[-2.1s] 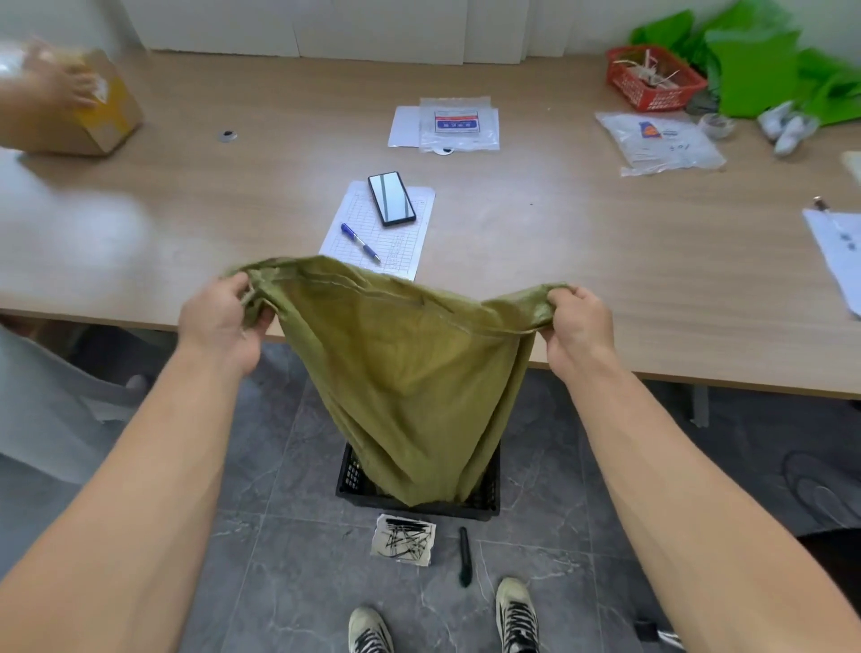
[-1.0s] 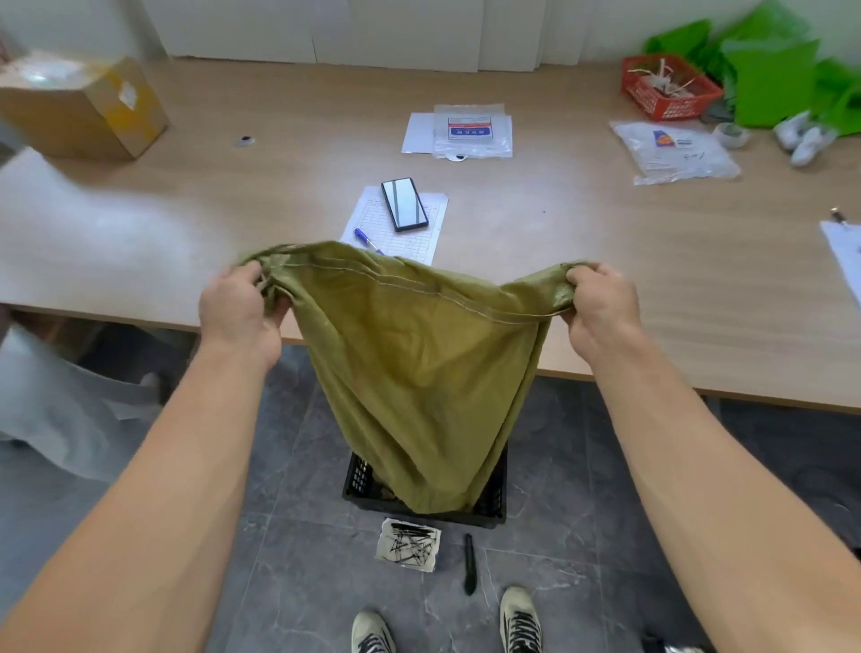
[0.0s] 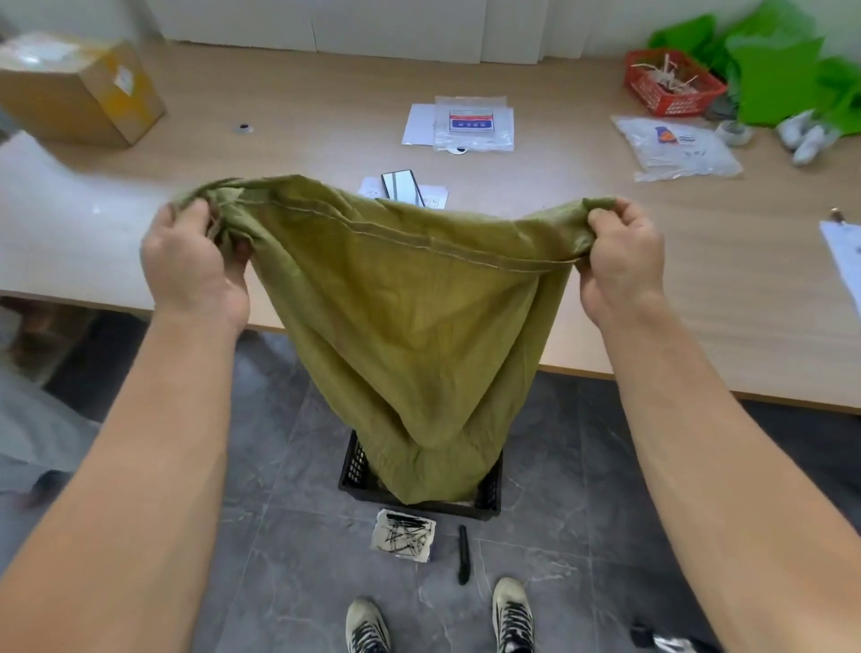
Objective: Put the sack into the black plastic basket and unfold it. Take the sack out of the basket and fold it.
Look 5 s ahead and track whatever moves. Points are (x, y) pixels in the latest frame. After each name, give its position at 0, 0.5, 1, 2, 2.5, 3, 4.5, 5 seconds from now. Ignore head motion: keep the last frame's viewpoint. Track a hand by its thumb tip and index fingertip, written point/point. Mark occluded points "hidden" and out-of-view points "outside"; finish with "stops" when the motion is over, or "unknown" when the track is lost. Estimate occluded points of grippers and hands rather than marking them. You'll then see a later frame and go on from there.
olive green woven sack: (410, 330) (419, 339) (416, 342) (422, 329) (409, 290) (402, 246) (432, 213) (459, 247)
left hand: (210, 214)/(214, 195) (227, 229)/(232, 215) (208, 222)/(216, 212) (64, 82)/(22, 26) outside outside outside unknown
right hand: (586, 226)/(582, 210) (571, 235)/(565, 221) (597, 224)/(594, 206) (673, 180)/(668, 124) (796, 66)/(786, 14) outside outside unknown

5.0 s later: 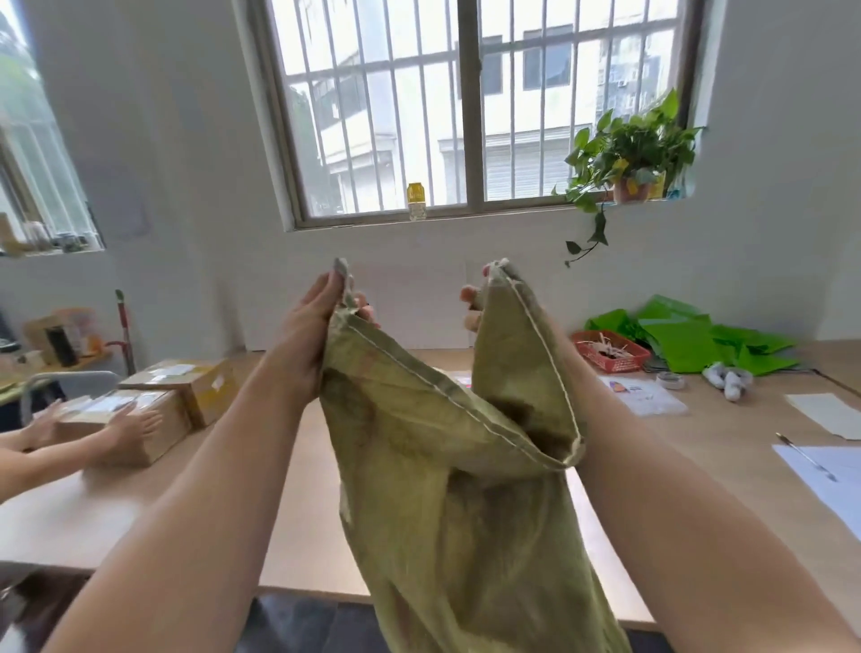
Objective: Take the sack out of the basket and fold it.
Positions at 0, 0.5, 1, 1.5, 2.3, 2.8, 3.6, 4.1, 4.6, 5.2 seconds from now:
olive green woven sack: (453, 499) (470, 518) (428, 506) (436, 464) (441, 466) (426, 489) (415, 503) (455, 484) (432, 525) (464, 495)

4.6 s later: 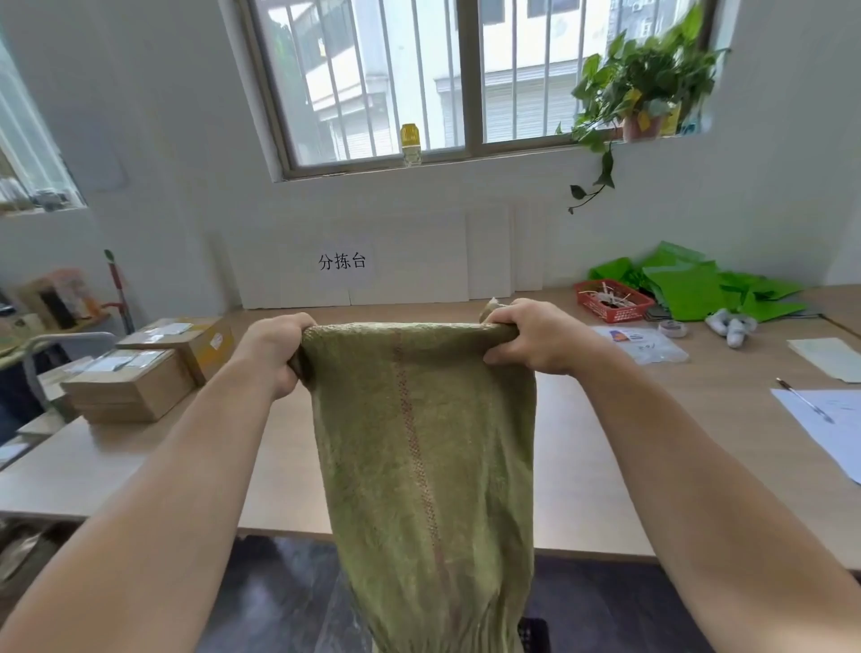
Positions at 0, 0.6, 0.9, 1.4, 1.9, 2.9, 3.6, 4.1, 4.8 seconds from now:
olive green woven sack: (428, 471) (459, 442) (443, 435) (407, 459) (441, 448) (414, 450) (424, 437) (421, 446) (421, 438)
left hand: (314, 332)/(314, 331) (338, 328)/(345, 318) (320, 313)/(322, 313) (296, 341)/(306, 328) (336, 347)/(323, 301) (304, 299)/(291, 289) (313, 301)/(304, 289) (332, 324)/(313, 279) (304, 300)/(311, 298)
right hand: (482, 357)/(475, 336) (492, 293)/(512, 240) (521, 274)/(533, 237) (479, 356)/(468, 294) (499, 295)/(509, 260) (500, 312)/(499, 285) (494, 314)/(537, 224) (506, 290)/(519, 265) (497, 305)/(525, 237)

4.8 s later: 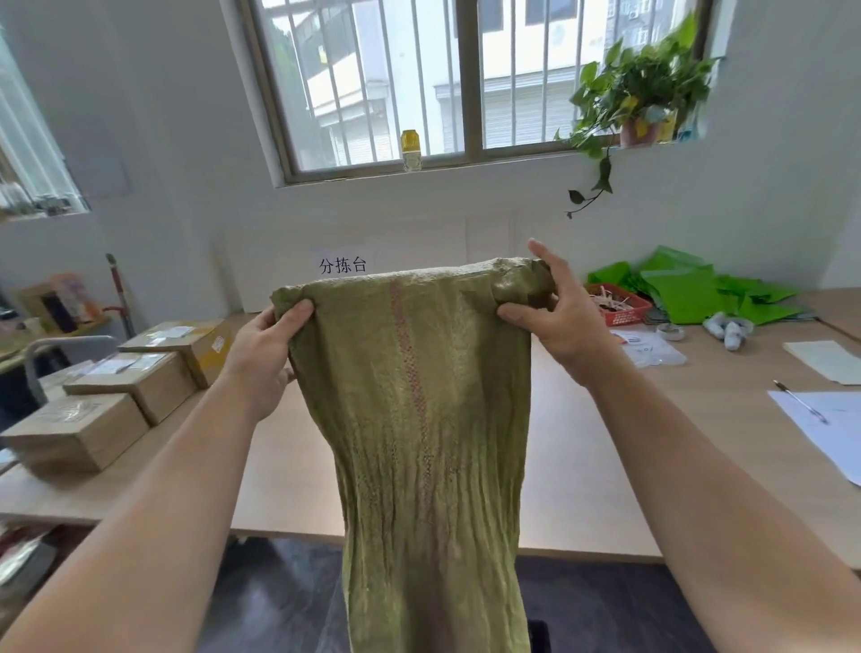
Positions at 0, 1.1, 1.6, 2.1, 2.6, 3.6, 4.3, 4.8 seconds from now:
olive green woven sack: (424, 438) (431, 451) (440, 437) (410, 443) (425, 418) (426, 424) (431, 406) (435, 391)
left hand: (310, 302)/(316, 301) (318, 305)/(322, 319) (326, 336)/(320, 303) (320, 307)/(306, 294) (331, 320)/(316, 305) (336, 320)/(323, 290) (339, 334)/(307, 285) (347, 331)/(309, 275)
right hand: (499, 307)/(525, 241) (508, 302)/(517, 274) (510, 282)/(557, 238) (498, 303)/(515, 275) (516, 284)/(548, 244) (511, 291)/(542, 244) (499, 295)/(516, 286) (485, 301)/(525, 237)

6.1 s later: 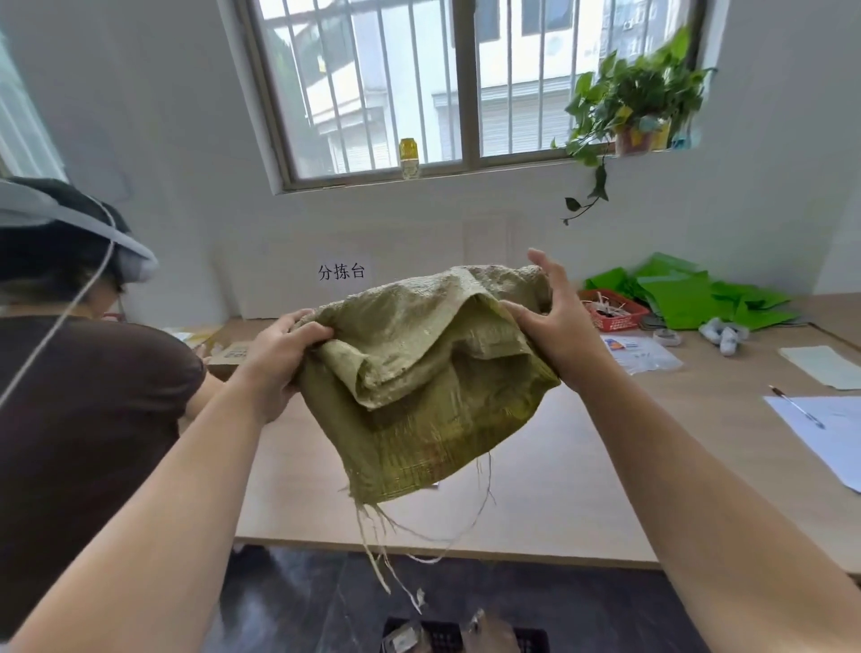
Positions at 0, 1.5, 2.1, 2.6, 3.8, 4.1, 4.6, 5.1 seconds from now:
olive green woven sack: (424, 370) (413, 333) (413, 338) (415, 406) (562, 548) (572, 632) outside outside
left hand: (336, 332)/(333, 314) (314, 339)/(320, 319) (322, 383)/(327, 361) (339, 389)/(353, 399) (476, 525)/(485, 540) (501, 629)/(502, 610) outside outside
right hand: (489, 303)/(523, 248) (516, 313)/(510, 278) (521, 300)/(510, 309) (495, 416)/(507, 385) (637, 525)/(638, 532) (653, 622)/(655, 617) outside outside

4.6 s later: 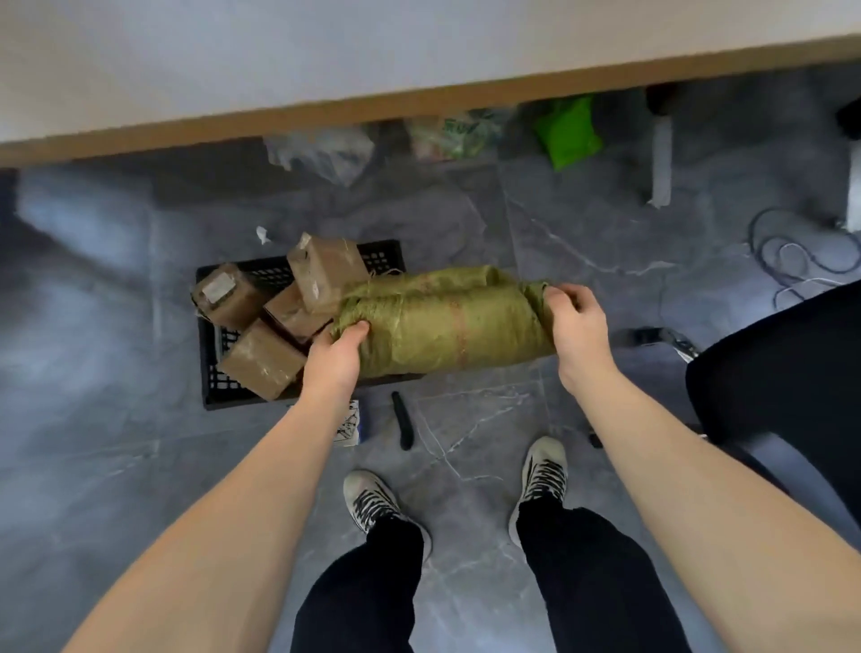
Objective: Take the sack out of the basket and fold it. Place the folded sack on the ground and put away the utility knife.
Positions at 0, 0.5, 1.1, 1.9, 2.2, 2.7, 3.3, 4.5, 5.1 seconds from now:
olive green woven sack: (447, 323) (493, 319) (478, 342) stops
black utility knife: (402, 420) (402, 420) (402, 420) (402, 420) (402, 420) (402, 420) (403, 422) (436, 425) (459, 376)
left hand: (363, 317)/(350, 315) (447, 317)/(434, 312) (441, 342)/(418, 335) (459, 352)/(448, 334) (459, 351)/(448, 331) (449, 383)/(445, 366) (384, 414)/(386, 422) (417, 401)/(439, 414) (427, 341)/(467, 361)
right hand: (550, 289)/(547, 289) (570, 311)/(565, 308) (530, 340)/(527, 330) (501, 347)/(504, 332) (500, 344)/(503, 328) (459, 367)/(455, 358) (400, 406)/(403, 417) (450, 401)/(434, 421) (491, 333)/(455, 362)

